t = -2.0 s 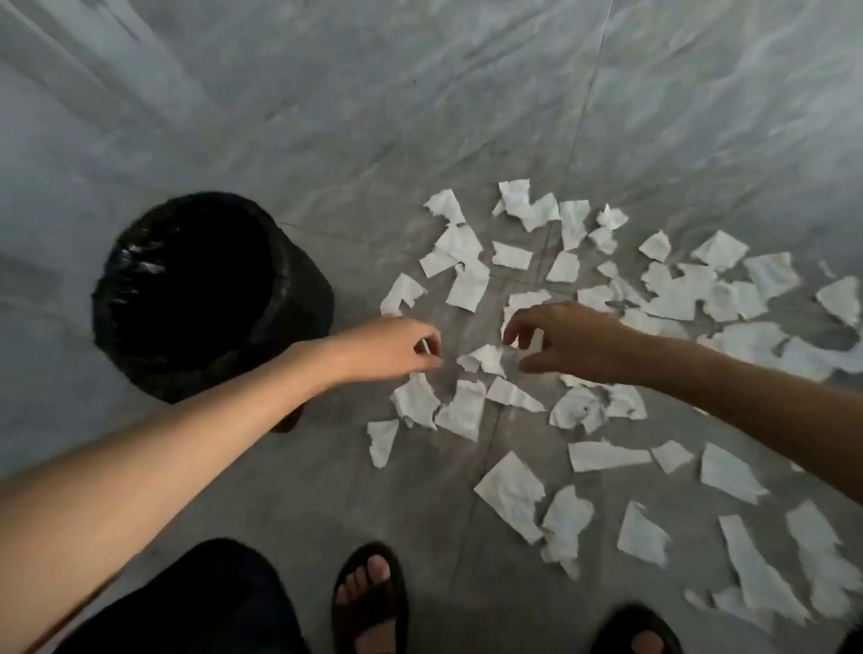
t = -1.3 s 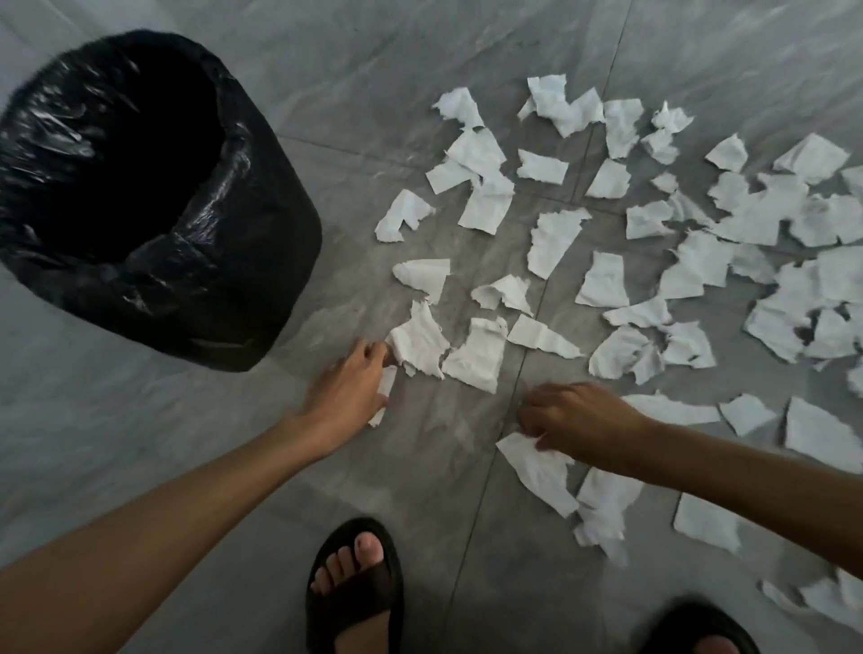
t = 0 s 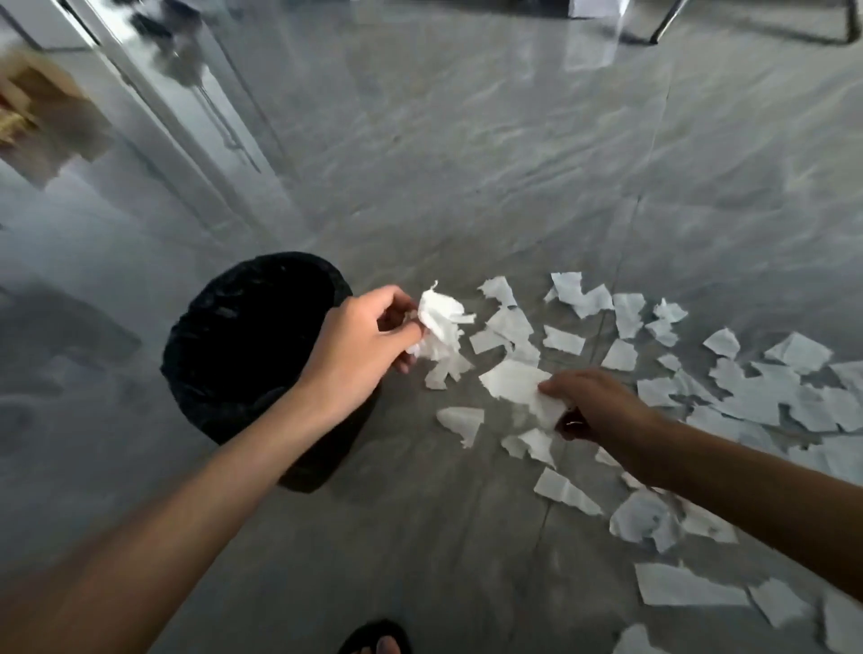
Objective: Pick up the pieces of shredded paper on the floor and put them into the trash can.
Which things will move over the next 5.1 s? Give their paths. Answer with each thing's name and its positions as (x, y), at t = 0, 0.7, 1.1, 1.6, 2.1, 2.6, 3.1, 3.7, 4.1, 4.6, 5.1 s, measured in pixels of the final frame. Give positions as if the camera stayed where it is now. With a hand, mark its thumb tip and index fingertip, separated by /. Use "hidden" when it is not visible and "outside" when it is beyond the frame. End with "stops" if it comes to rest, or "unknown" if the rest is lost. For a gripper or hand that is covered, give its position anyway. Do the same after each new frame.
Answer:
small white paper scraps: (440, 321) (257, 380) hidden hidden hidden hidden hidden hidden hidden hidden hidden
large white paper scrap: (519, 387) (271, 326) hidden hidden hidden hidden hidden hidden hidden hidden hidden
bunch of tapered white paper scraps: (566, 492) (566, 492) (566, 492) (566, 492) (576, 511) (540, 485) (461, 427) (469, 318) (290, 333) hidden hidden
bunch of ragged white paper scraps: (636, 642) (636, 642) (636, 642) (636, 642) (660, 585) (630, 533) (589, 527) (525, 413) (329, 291) hidden hidden
left hand: (418, 325)/(421, 325) (232, 333)/(242, 311) (426, 330)/(441, 309) (538, 499)/(559, 464) (567, 505)/(562, 496) (550, 474)/(551, 469) (456, 436)/(467, 405) (465, 312)/(460, 302) (285, 323)/(279, 320) (254, 324)/(267, 302) (453, 367)/(458, 348)
right hand: (537, 384)/(537, 398) (287, 303)/(283, 287) (486, 385)/(472, 375) outside/(605, 632) (670, 586)/(671, 568) (640, 540)/(636, 526) (608, 522)/(601, 512) (544, 416)/(531, 414) (350, 304)/(337, 302) (318, 311)/(314, 287) (538, 535)/(528, 494)

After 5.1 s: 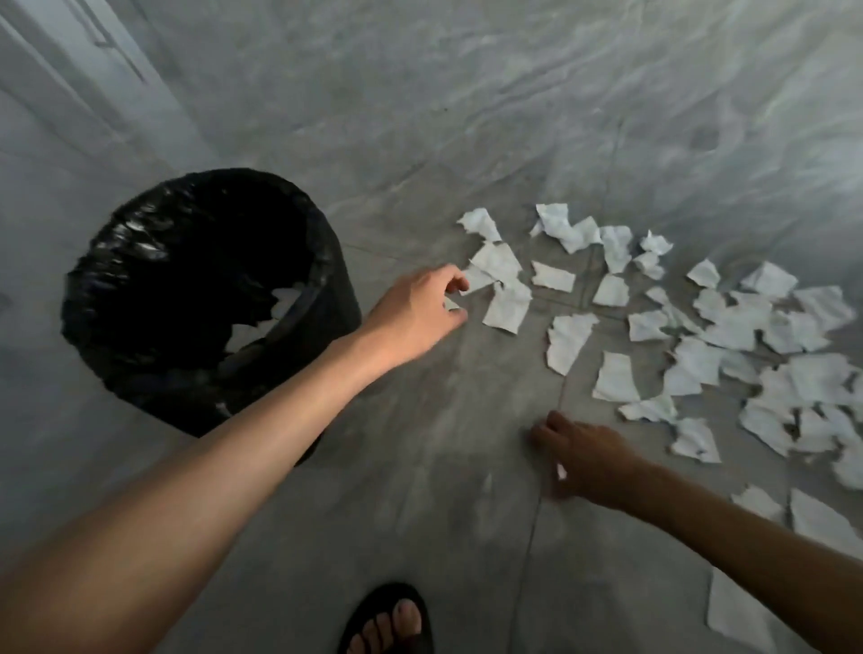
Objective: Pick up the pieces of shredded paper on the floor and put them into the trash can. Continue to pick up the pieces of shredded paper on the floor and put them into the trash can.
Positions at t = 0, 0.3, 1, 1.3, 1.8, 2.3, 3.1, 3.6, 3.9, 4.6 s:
bunch of torn white paper scraps: (436, 314) (436, 314) (528, 309) (525, 310) (495, 300) (468, 251) hidden hidden hidden hidden
bunch of torn white paper scraps: (568, 341) (568, 341) (605, 370) (591, 370) (588, 356) (568, 277) (239, 277) hidden hidden hidden
bunch of small white paper scraps: hidden hidden hidden hidden hidden (540, 344) (540, 344) (540, 344) (540, 344) (654, 356)
bunch of crumpled white paper scraps: (650, 409) (650, 409) (650, 409) (650, 409) (650, 409) (650, 409) (650, 409) (650, 409) (649, 408) (683, 445)
left hand: (464, 313)/(465, 291) (456, 330)/(446, 298) (522, 323)/(521, 315) (524, 314)/(529, 302) (481, 300)/(475, 299) (447, 244)/(445, 234) (187, 283)/(174, 247) (540, 313)/(546, 278) (562, 372)/(576, 335) (648, 355)/(642, 348)
right hand: (550, 480)/(534, 440) (566, 426)/(555, 415) (606, 380)/(613, 370) (599, 373)/(602, 366) (594, 355)/(600, 351) (566, 274)/(581, 270) (256, 265)/(249, 243) (614, 357)/(612, 342) (656, 413)/(658, 400) (698, 444)/(693, 431)

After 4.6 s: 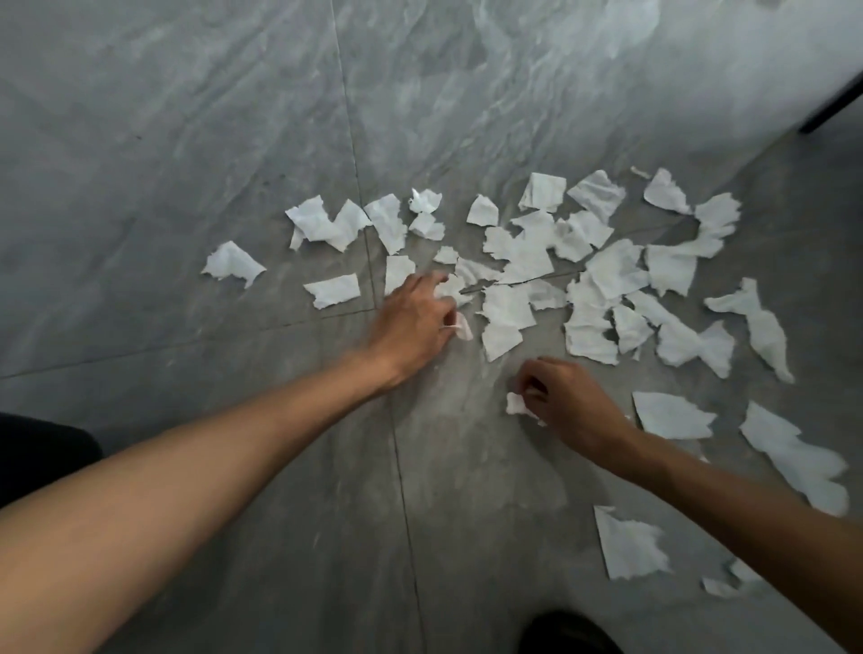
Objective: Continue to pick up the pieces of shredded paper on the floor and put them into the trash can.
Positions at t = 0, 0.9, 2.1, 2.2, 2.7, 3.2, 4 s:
bunch of small white paper scraps: (460, 325) (162, 322) hidden hidden hidden hidden hidden
bunch of crumpled white paper scraps: (520, 405) (314, 366) hidden hidden hidden hidden hidden
bunch of broad white paper scraps: (628, 545) (628, 545) (628, 545) (628, 545) (628, 545) (612, 444) (656, 426)
left hand: (453, 327)/(446, 321) (176, 323)/(157, 316) (32, 426)/(21, 355) (193, 404)/(195, 336) (478, 426)/(479, 381) (466, 402)/(459, 392) (477, 273)/(464, 279)
right hand: (532, 396)/(522, 386) (339, 350)/(347, 348) (108, 382)/(71, 381) (294, 370)/(272, 369) (615, 562)/(584, 517) (605, 435)/(607, 420) (645, 421)/(658, 422)

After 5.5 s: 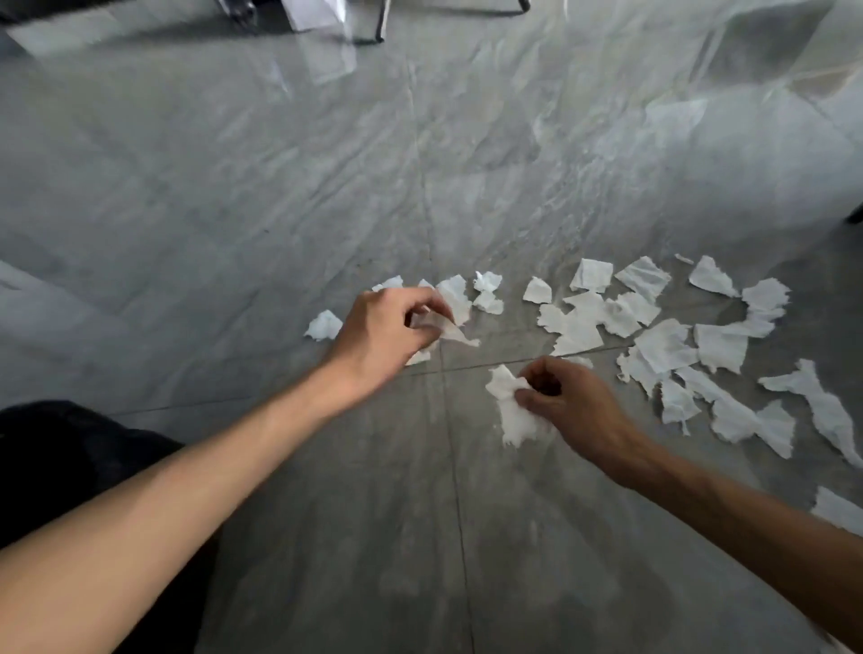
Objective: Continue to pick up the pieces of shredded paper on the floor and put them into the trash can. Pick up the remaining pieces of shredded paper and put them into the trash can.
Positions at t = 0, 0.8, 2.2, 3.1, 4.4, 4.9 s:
trash can with black liner: (88, 492) (88, 492) (88, 492) (88, 492) (88, 492) (189, 486)
bunch of broad white paper scraps: (514, 405) outside hidden hidden hidden hidden
bunch of small white paper scraps: (324, 325) (324, 325) (358, 307) (355, 346) hidden hidden
bunch of white paper scraps: (454, 295) (454, 295) (449, 302) (405, 332) hidden hidden
left hand: (432, 331)/(451, 319) outside (358, 307)/(357, 313) (336, 344)/(344, 340) outside (47, 486)/(66, 462)
right hand: (517, 393)/(519, 390) outside (458, 310)/(456, 312) (403, 333)/(387, 311) (40, 468)/(60, 435) (178, 418)/(183, 427)

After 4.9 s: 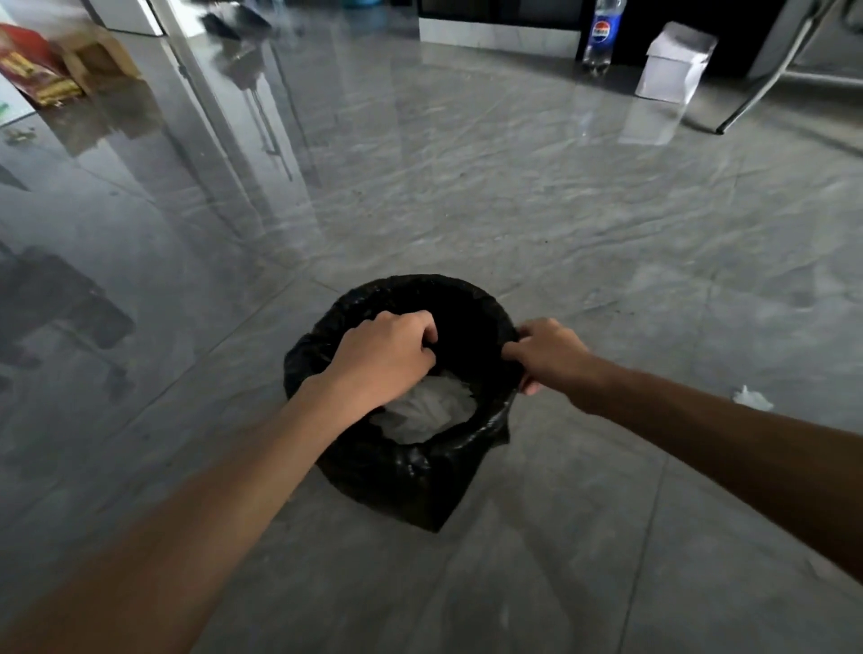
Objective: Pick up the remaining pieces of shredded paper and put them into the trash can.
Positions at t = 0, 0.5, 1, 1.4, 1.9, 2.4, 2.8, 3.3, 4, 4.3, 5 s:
trash can with black liner: (405, 398) (520, 407) stops
bunch of long white paper scraps: hidden hidden outside outside outside outside outside outside outside (688, 360) hidden
bunch of small white paper scraps: hidden hidden outside outside outside outside outside outside (665, 383) (577, 358) hidden
left hand: (434, 349)/(445, 340) (676, 404)/(678, 394) outside outside outside outside outside outside (655, 379)/(666, 383) (563, 371)/(581, 356) outside
right hand: (516, 356)/(512, 364) (717, 423)/(700, 419) outside outside outside outside outside outside (832, 395)/(822, 406) (652, 366)/(645, 365) outside

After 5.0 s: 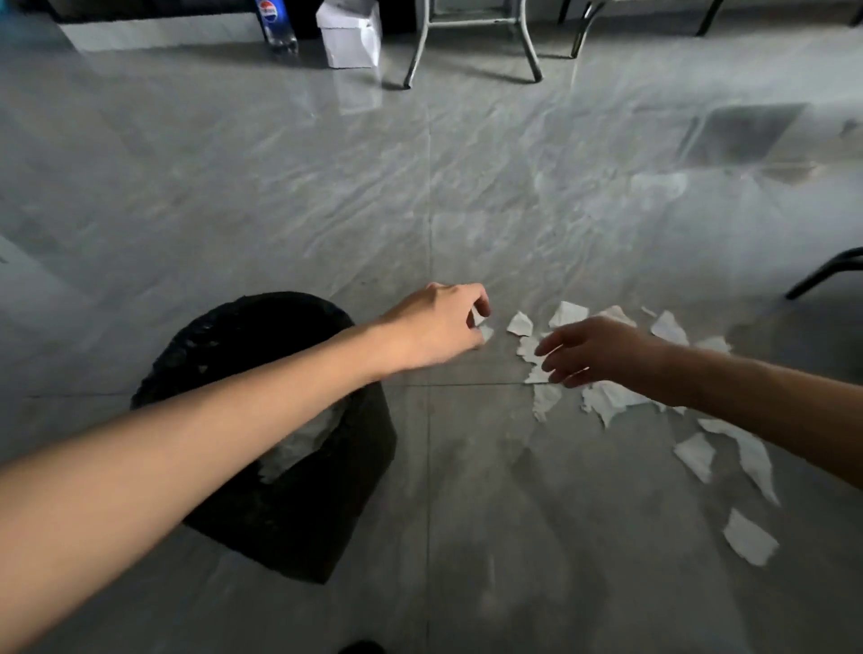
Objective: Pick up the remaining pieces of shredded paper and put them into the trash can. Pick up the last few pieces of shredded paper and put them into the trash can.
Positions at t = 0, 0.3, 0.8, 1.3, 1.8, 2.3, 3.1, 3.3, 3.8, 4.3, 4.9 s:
bunch of ragged white paper scraps: (545, 401) (548, 399) (554, 397) (614, 394) (653, 386) (612, 423) (493, 293) (359, 327) hidden hidden hidden
bunch of crumpled white paper scraps: (750, 537) (750, 537) (715, 494) (691, 470) (750, 476) (736, 439) (555, 336) (459, 302) (293, 367) hidden hidden
left hand: (494, 336)/(503, 316) (596, 391)/(604, 378) (556, 420)/(551, 394) (617, 403)/(614, 398) (651, 382)/(649, 379) (604, 412)/(608, 407) (508, 279)/(515, 261) (374, 308)/(368, 296) (241, 350)/(254, 326) (394, 282)/(403, 268) (491, 330)/(487, 310)
right hand: (567, 374)/(554, 367) (708, 495)/(707, 472) (717, 486)/(706, 466) (698, 464)/(699, 459) (746, 458)/(756, 464) (740, 443)/(747, 440) (556, 322)/(559, 319) (460, 292)/(459, 289) (305, 352)/(297, 343) (462, 311)/(450, 304) (549, 368)/(545, 361)

